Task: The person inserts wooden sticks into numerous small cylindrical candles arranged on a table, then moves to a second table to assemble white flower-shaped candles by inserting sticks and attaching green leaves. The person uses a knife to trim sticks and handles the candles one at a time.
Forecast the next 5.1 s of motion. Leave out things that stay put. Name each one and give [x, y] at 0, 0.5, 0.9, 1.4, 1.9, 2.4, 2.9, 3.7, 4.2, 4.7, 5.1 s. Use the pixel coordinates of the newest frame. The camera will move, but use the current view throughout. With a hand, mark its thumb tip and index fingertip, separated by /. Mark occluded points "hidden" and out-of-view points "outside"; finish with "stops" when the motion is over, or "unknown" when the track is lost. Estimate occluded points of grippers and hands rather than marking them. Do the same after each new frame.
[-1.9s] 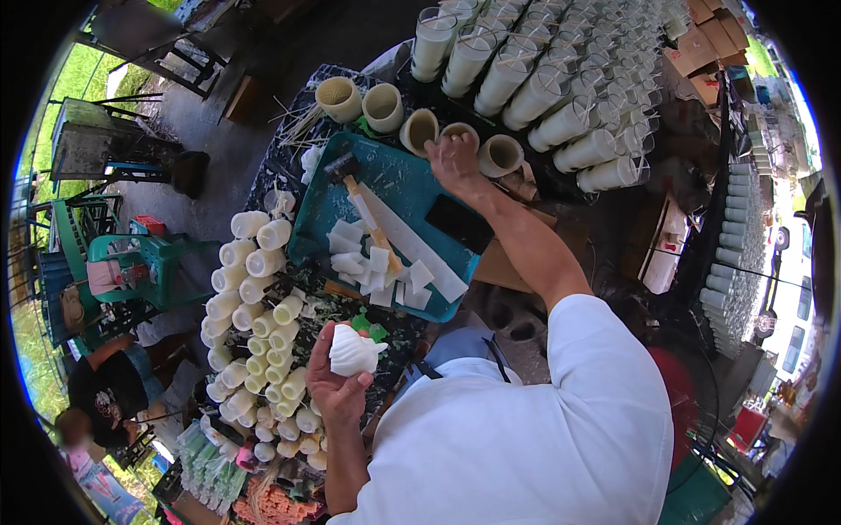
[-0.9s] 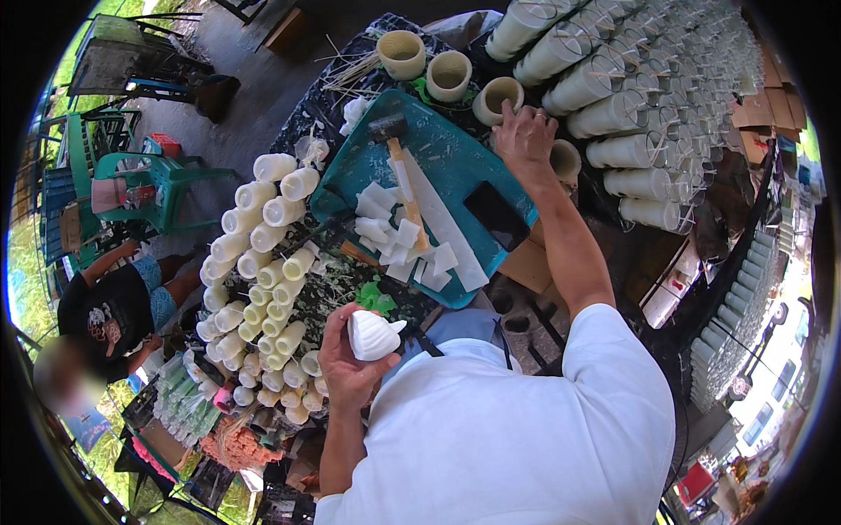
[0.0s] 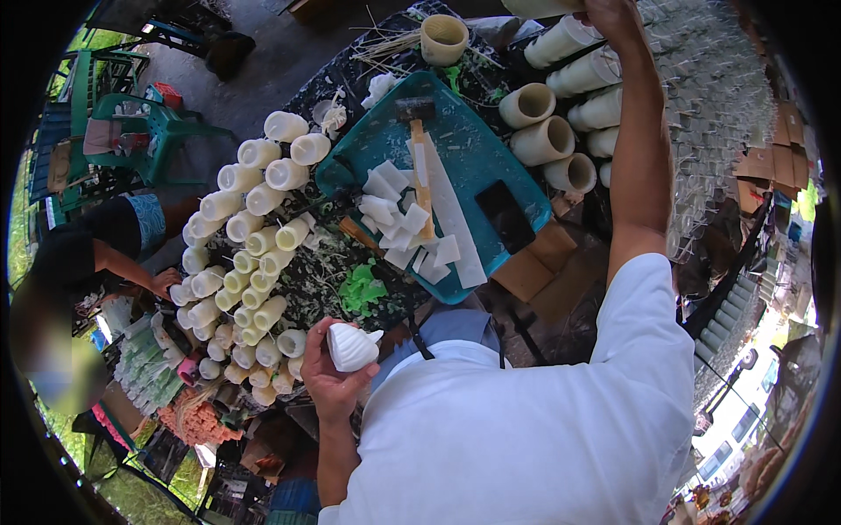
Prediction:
white flower-shaped candle: [351, 346] [353, 353] [343, 371] [322, 407] [296, 437] [290, 446] [294, 448] [307, 420] [329, 413] [366, 420] [387, 398]
hollow cream wax cylinder: [536, 5] [489, 80] stops
short thin pale stick: hidden hidden hidden hidden hidden hidden hidden [350, 304] [344, 301] [401, 341] [395, 326]
left hand: [378, 370]/[329, 318] [382, 375]/[332, 326] [371, 392]/[320, 348] [347, 424]/[302, 386] [318, 454]/[278, 417] [312, 460]/[271, 430] [317, 461]/[274, 431] [325, 438]/[290, 398] [341, 433]/[320, 388] [369, 441]/[366, 396] [394, 422]/[383, 369]
right hand: outside [507, 64]/[506, 55] [455, 133]/[457, 117] [374, 305]/[374, 297] [364, 309]/[371, 298] [357, 303]/[359, 290] [362, 294]/[363, 285] [357, 317]/[360, 311] [354, 317]/[359, 308] [401, 360]/[398, 355] [411, 338]/[405, 329]

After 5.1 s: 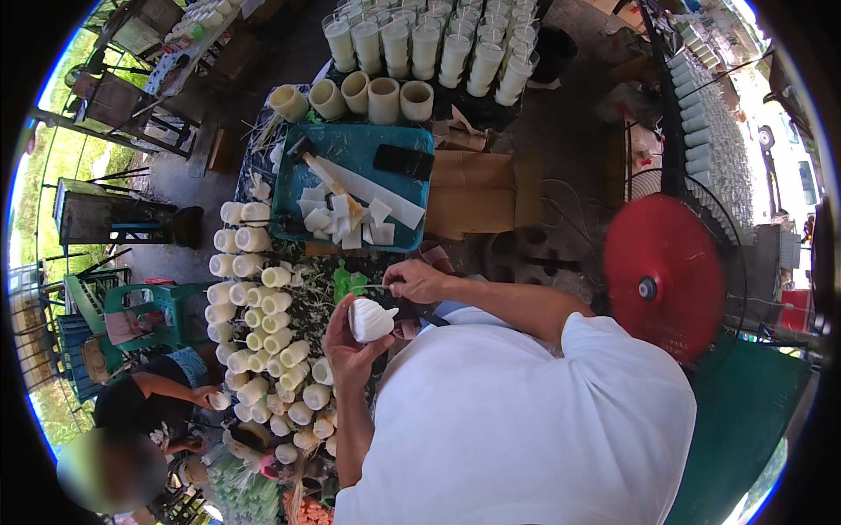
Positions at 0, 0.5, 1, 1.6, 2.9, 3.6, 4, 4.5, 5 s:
white flower-shaped candle: [371, 319] [380, 264] [393, 236] [386, 232] [364, 279] [360, 283] [361, 292] [370, 314] [368, 310]
hollow cream wax cylinder: [327, 100] [327, 100] [327, 100] [327, 100] [317, 72] [321, 105] stops
hollow cream wax cylinder: [356, 92] [356, 92] [356, 92] [356, 92] [343, 85] [347, 108] stops
hollow cream wax cylinder: [384, 101] [384, 101] [381, 97] [364, 132] [378, 109] stops
short thin pale stick: [374, 286] [405, 157] [381, 156] [349, 156] hidden hidden hidden hidden hidden
left hand: [392, 341]/[352, 295] [405, 273]/[359, 238] [417, 242]/[374, 208] [414, 234]/[364, 206] [391, 275]/[335, 264] [384, 279]/[333, 271] [384, 286]/[332, 282] [392, 303]/[341, 309] [388, 299]/[340, 305]
right hand: [393, 287]/[387, 286] [418, 165]/[415, 168] [387, 111]/[387, 109] [369, 145]/[367, 143] [326, 73]/[328, 69] [334, 107]/[342, 108] [315, 98]/[320, 96] [326, 95]/[325, 93] [319, 96]/[321, 92]

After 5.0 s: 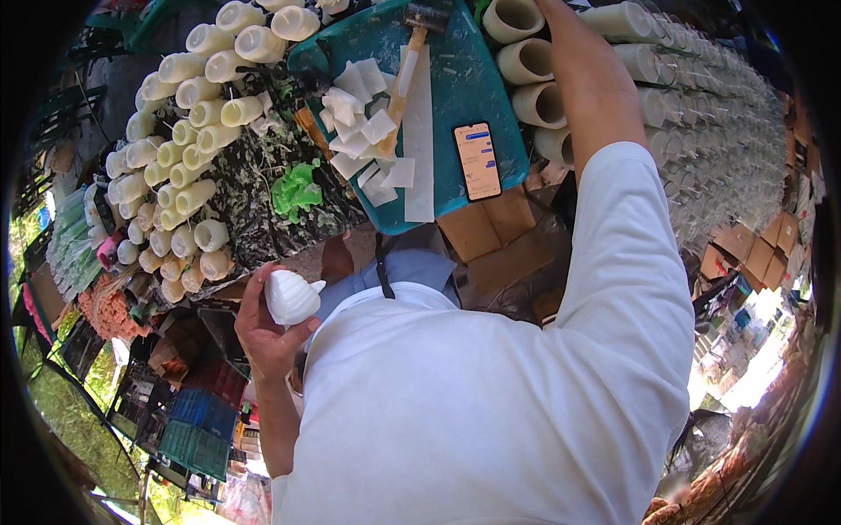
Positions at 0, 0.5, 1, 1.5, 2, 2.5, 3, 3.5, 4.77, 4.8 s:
white flower-shaped candle: [292, 297] [291, 291] [263, 302] [252, 303] [258, 242] [253, 210] [251, 223] stops
short thin pale stick: hidden hidden hidden hidden [356, 204] [348, 195] [329, 214] [310, 234] hidden hidden
long thin wooden stick: hidden hidden [372, 219] [307, 180] [322, 185] [322, 176] [325, 164] [275, 201] [314, 146] [314, 146]
left hand: [318, 323]/[269, 263] [315, 320]/[270, 255] [285, 328]/[249, 266] [270, 326]/[237, 271] [275, 251]/[248, 222] [261, 218]/[249, 196] [269, 235]/[258, 214] [304, 225]/[310, 228] [269, 272]/[265, 258] [263, 274]/[261, 261]
right hand: outside outside [377, 229]/[378, 223] [325, 214]/[329, 208] [352, 226]/[359, 218] [343, 218]/[352, 210] [338, 210]/[346, 206] [315, 250]/[317, 245] [349, 183]/[363, 181] [351, 180]/[364, 179]

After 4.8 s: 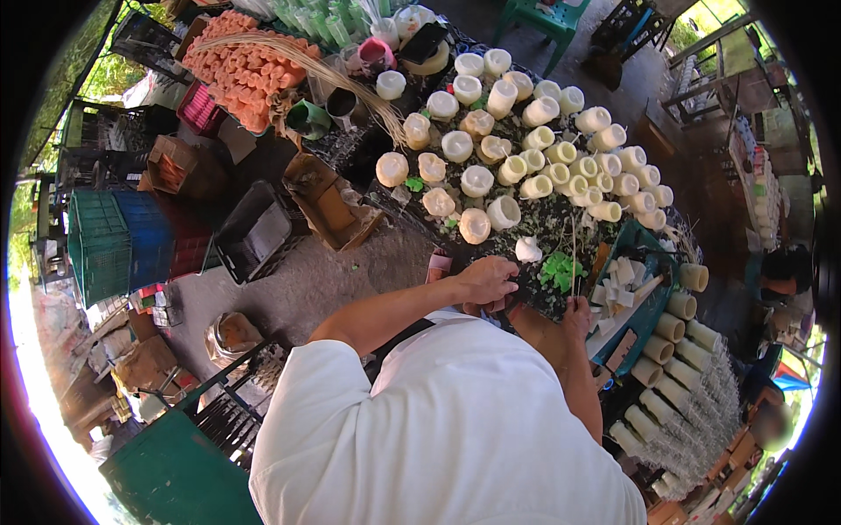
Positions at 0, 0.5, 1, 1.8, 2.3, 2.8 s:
left hand: [513, 287]/[512, 275] [429, 242]/[425, 232] [351, 172]/[351, 169] [406, 144]/[407, 146] [400, 133]/[401, 141] [398, 130]/[401, 131]
right hand: [572, 297]/[573, 302] [576, 286]/[584, 287] [578, 288]/[583, 294] [496, 55]/[487, 52] [492, 59]/[482, 55] [491, 49]/[490, 40]

